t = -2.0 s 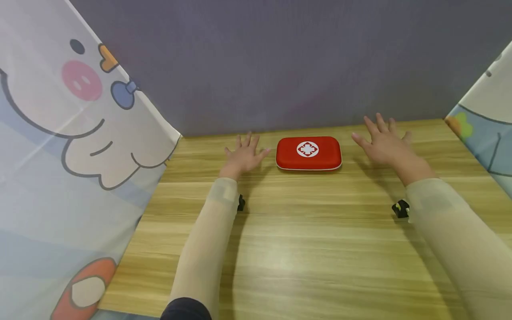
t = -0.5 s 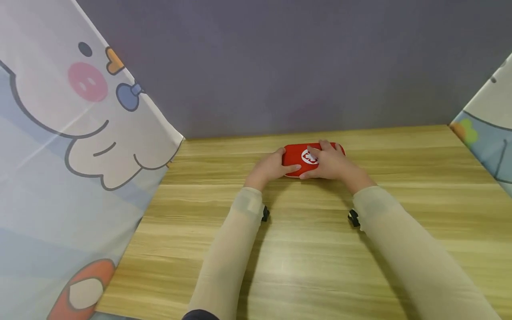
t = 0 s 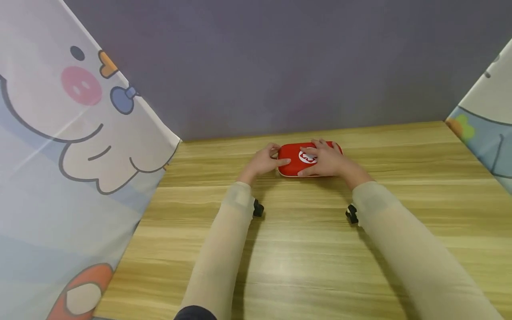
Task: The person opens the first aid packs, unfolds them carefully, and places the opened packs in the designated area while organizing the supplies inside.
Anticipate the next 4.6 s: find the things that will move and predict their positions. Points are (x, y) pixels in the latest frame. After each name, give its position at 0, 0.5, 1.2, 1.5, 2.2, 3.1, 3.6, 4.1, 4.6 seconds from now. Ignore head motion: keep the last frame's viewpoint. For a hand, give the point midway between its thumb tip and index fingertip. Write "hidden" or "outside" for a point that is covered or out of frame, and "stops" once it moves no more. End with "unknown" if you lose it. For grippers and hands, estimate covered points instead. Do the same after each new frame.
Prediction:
left hand: (285, 151) (279, 149) (283, 147) (280, 150) (277, 154) (275, 166) (275, 170) (275, 172) (276, 177)

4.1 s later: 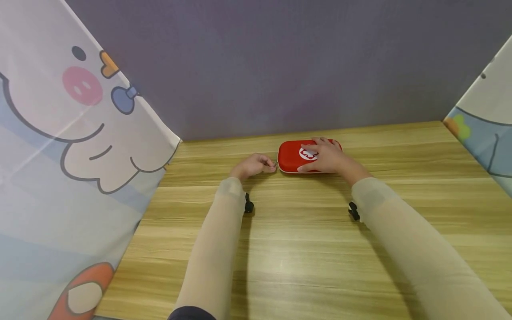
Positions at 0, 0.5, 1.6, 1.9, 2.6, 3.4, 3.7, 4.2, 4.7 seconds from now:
red zippered first aid case: (310, 156) (310, 156) (310, 157) (309, 159) (308, 162) (306, 162) (307, 162) (307, 162) (309, 168)
right hand: (301, 157) (301, 156) (300, 157) (299, 157) (302, 161) (301, 160) (301, 160) (301, 161) (305, 168)

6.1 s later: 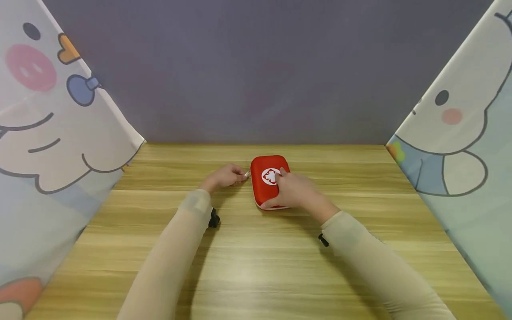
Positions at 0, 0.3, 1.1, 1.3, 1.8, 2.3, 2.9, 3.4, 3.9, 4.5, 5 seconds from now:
left hand: (245, 182) (245, 183) (245, 183) (245, 183) (244, 183) (244, 183) (244, 184) (245, 188) (245, 191) (244, 195) (243, 198)
right hand: (269, 193) (268, 194) (267, 189) (267, 189) (266, 187) (266, 185) (266, 183) (266, 183) (267, 182) (267, 183) (266, 188)

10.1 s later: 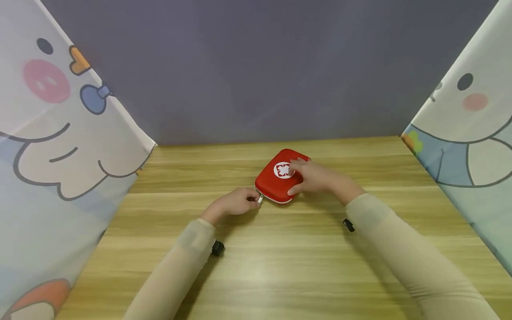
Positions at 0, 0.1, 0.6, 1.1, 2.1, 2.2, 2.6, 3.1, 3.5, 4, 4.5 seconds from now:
left hand: (254, 209) (254, 209) (253, 207) (256, 207) (253, 204) (253, 204) (254, 204) (256, 205) (256, 204) (262, 205) (253, 195)

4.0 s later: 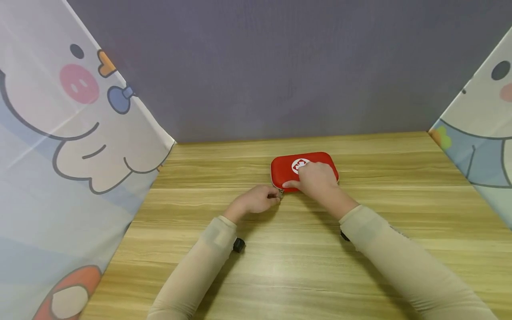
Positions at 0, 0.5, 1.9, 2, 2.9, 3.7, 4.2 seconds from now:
red zippered first aid case: (304, 171) (297, 174) (289, 173) (290, 172) (299, 175) (313, 174) (316, 175)
left hand: (277, 205) (269, 194) (276, 179) (277, 175) (275, 171) (277, 176) (278, 175)
right hand: (298, 188) (298, 184) (299, 178) (296, 178) (313, 159) (362, 175) (361, 177)

